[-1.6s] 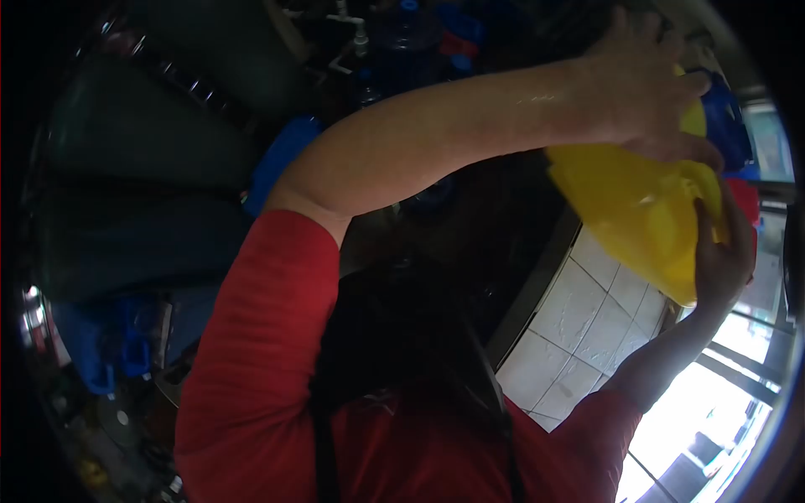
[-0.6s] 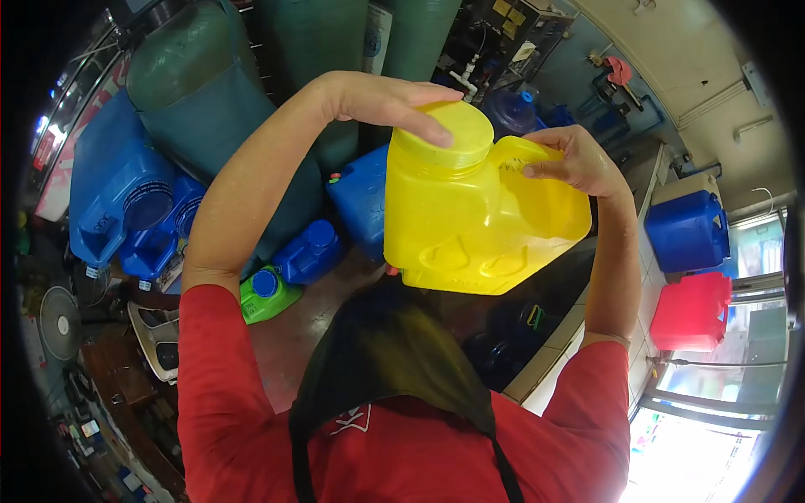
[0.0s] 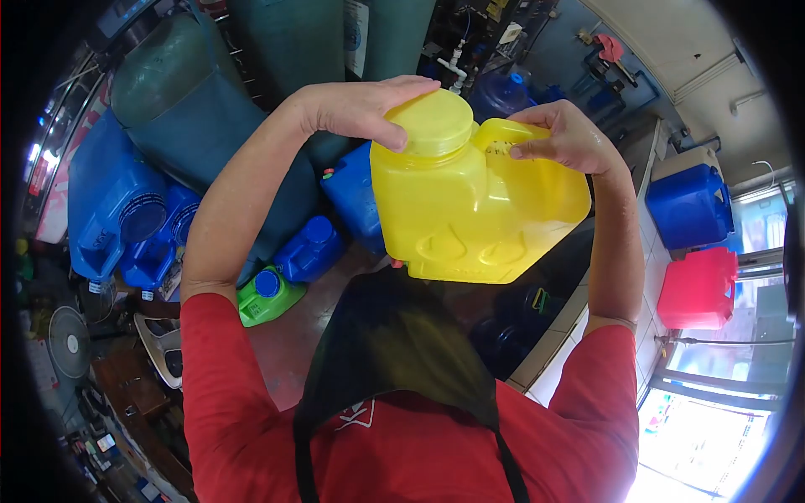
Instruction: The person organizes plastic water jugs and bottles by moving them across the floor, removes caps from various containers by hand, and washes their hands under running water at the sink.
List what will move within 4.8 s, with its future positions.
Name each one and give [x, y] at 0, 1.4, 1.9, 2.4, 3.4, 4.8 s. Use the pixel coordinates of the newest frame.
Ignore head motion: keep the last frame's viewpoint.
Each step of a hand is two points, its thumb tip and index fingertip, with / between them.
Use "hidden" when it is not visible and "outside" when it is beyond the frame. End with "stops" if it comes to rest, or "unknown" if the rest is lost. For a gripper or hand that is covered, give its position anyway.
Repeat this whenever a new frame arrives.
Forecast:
yellow plastic jug: [472, 201] [363, 283] [342, 275] [350, 273] [350, 248] [350, 248]
pink plastic jug: [697, 289] [697, 289] [697, 289] [697, 289] [697, 290] [535, 218]
left hand: [410, 150]/[436, 88] [364, 307]/[356, 295] [343, 289]/[332, 281] [344, 286]/[330, 273] [336, 269]/[331, 273] [535, 202]/[527, 132]
right hand: [515, 151]/[506, 131] [370, 296]/[363, 287] [442, 307]/[444, 301] [456, 327]/[461, 320] [720, 301]/[735, 309] [577, 195]/[571, 171]

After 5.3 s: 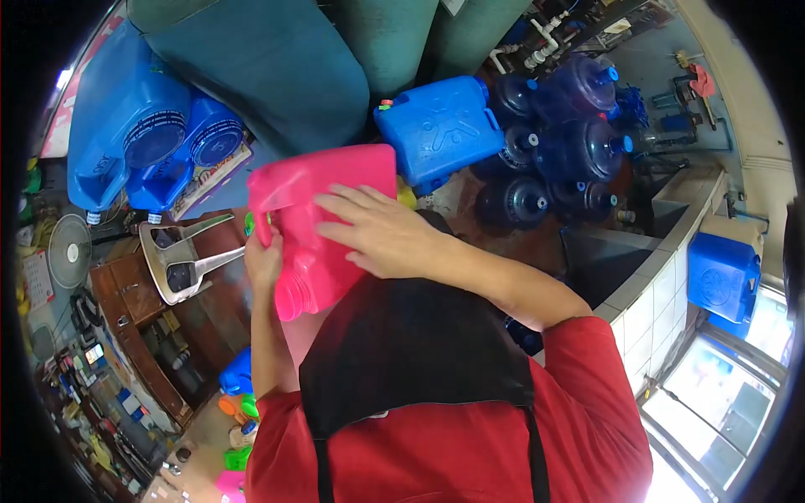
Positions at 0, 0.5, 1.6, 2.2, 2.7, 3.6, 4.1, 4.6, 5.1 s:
pink plastic jug: [314, 220] [308, 206] [313, 239] [320, 238] [315, 229] [319, 211] [312, 219] [336, 199] [328, 192]
pink screw cap: [292, 297] [329, 247] [349, 223] [362, 228] [358, 221] [361, 215] [357, 229] [362, 218] [354, 208]
left hand: [278, 232]/[275, 228] [289, 194]/[291, 190] [295, 228]/[305, 224] [306, 228]/[314, 225] [306, 221]/[311, 217] [307, 204]/[310, 203] [305, 206]/[303, 204] [322, 187]/[326, 191] [321, 173]/[325, 175]
right hand: [357, 250]/[331, 226] [378, 259]/[353, 222] [354, 260]/[344, 206] [352, 242]/[381, 190] [346, 242]/[383, 196] [364, 250]/[354, 183] [369, 262]/[354, 197] [369, 248]/[365, 185] [339, 229]/[377, 179]

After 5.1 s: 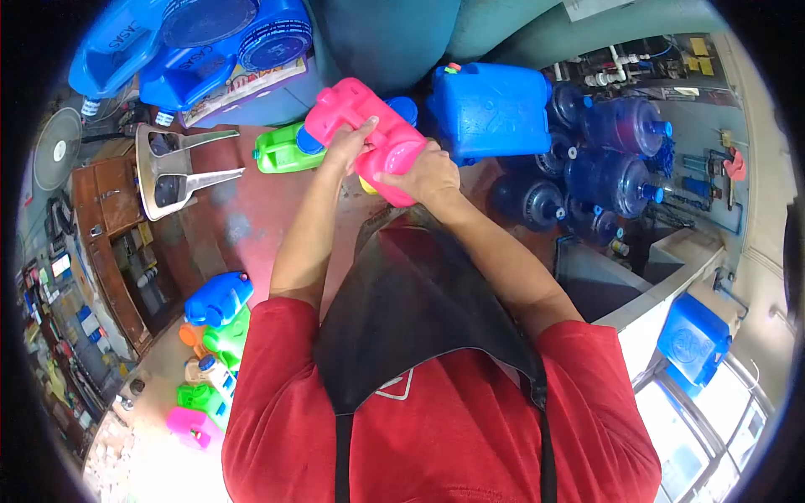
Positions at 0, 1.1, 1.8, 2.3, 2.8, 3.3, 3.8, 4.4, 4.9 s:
pink screw cap: [402, 165] [411, 174] [430, 164] [451, 189] [459, 206] [456, 210] [446, 214] [453, 195] [436, 180]
left hand: [376, 116]/[377, 118] [386, 119]/[371, 134] [389, 129]/[373, 131] [402, 165]/[395, 156] [398, 161]/[392, 157] [390, 161]/[389, 156] [422, 169]/[401, 144] [416, 166]/[405, 145] [370, 145]/[375, 115]
right hand: [382, 182]/[435, 142] [429, 196]/[396, 152] [434, 199]/[422, 135] [453, 216]/[453, 147] [476, 218]/[434, 179] [478, 230]/[431, 181] [456, 213]/[427, 182] [467, 202]/[424, 172] [454, 200]/[420, 156]

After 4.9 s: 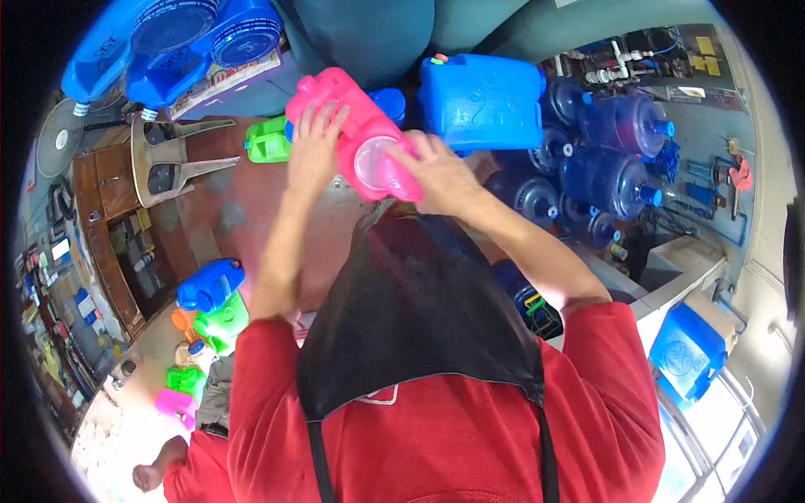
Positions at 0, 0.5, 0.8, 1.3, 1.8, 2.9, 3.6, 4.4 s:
pink plastic jug: [350, 128] [338, 131] [406, 144] [453, 179] [342, 131] [525, 179] [473, 215] [473, 215]
pink screw cap: [405, 172] [375, 164] hidden hidden hidden hidden hidden hidden
left hand: [340, 136]/[344, 107] [342, 133]/[351, 113] [342, 143]/[353, 127] [335, 142]/[330, 122] [259, 134]/[258, 136] [399, 95]/[414, 91] [434, 89]/[429, 75] [727, 181]/[740, 145]
right hand: [424, 193]/[388, 147] [369, 187]/[387, 134] [382, 181]/[400, 145] [361, 185]/[379, 127] [453, 175]/[474, 167] [637, 335]/[636, 345] [710, 369]/[714, 370] [709, 399]/[706, 391]

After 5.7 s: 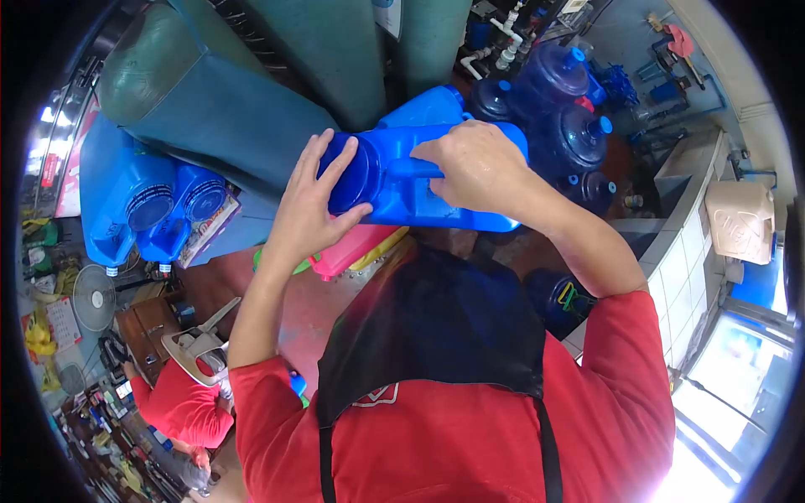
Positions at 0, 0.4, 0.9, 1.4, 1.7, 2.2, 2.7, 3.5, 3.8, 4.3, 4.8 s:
dark blue plastic jug: [415, 179] [355, 191] [332, 225] [342, 232] [351, 230] [348, 230] [348, 228] [346, 228] [347, 231] [343, 226] [328, 224]
dark blue screw cap: [348, 174] [288, 163] [256, 178] [234, 226] [277, 206] [238, 212] [253, 204] [238, 230] [246, 213] [269, 203] [270, 202]
translucent inner lid: hidden hidden hidden [237, 223] [239, 219] [241, 211] [277, 203] [275, 208] [275, 210] hidden hidden
left hand: [366, 205]/[352, 139] [301, 198]/[291, 130] [273, 175]/[227, 173] [209, 225]/[220, 208] [296, 213]/[250, 181] [273, 207]/[224, 187] [270, 205]/[236, 187] [224, 233]/[223, 220] [246, 217]/[229, 207] [299, 207]/[254, 179] [282, 232]/[277, 177]
right hand: [444, 181]/[423, 157] [361, 202]/[356, 175] [336, 249]/[327, 206] [306, 222]/[308, 172] [299, 185]/[302, 165] [291, 177]/[290, 156] [291, 159]/[291, 164] [275, 200]/[265, 173] [277, 203]/[260, 174] [293, 171]/[293, 162] [339, 242]/[331, 221]

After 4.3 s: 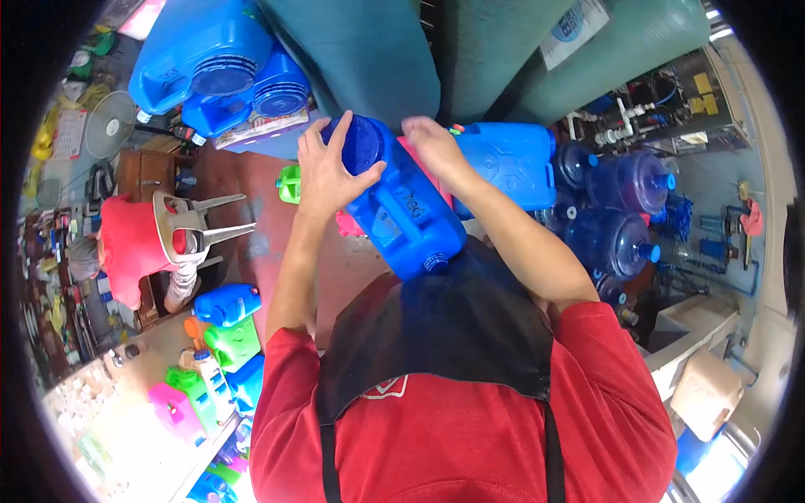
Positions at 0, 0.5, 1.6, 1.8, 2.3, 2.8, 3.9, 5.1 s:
dark blue plastic jug: [400, 204] [398, 192] [367, 170] [382, 166] [386, 170] [394, 170] [475, 195] [475, 195]
dark blue screw cap: [353, 146] [354, 146] [390, 107] hidden hidden hidden hidden hidden
beige jug with blue cap: [707, 395] [707, 395] [707, 395] [707, 395] [707, 395] [707, 395] [705, 388] [646, 443]
left hand: [379, 167]/[353, 115] [348, 180]/[377, 128] [330, 142]/[318, 131] [300, 157]/[301, 167] [325, 169]/[324, 177] [328, 141]/[327, 131] [345, 182]/[307, 178] [571, 126]/[568, 92]
right hand: [395, 132]/[394, 119] [393, 220]/[396, 196] [407, 150]/[408, 122] [500, 221]/[508, 203] [532, 337]/[542, 333] [580, 350]/[587, 350] [730, 376]/[729, 409] [630, 494]/[650, 485]

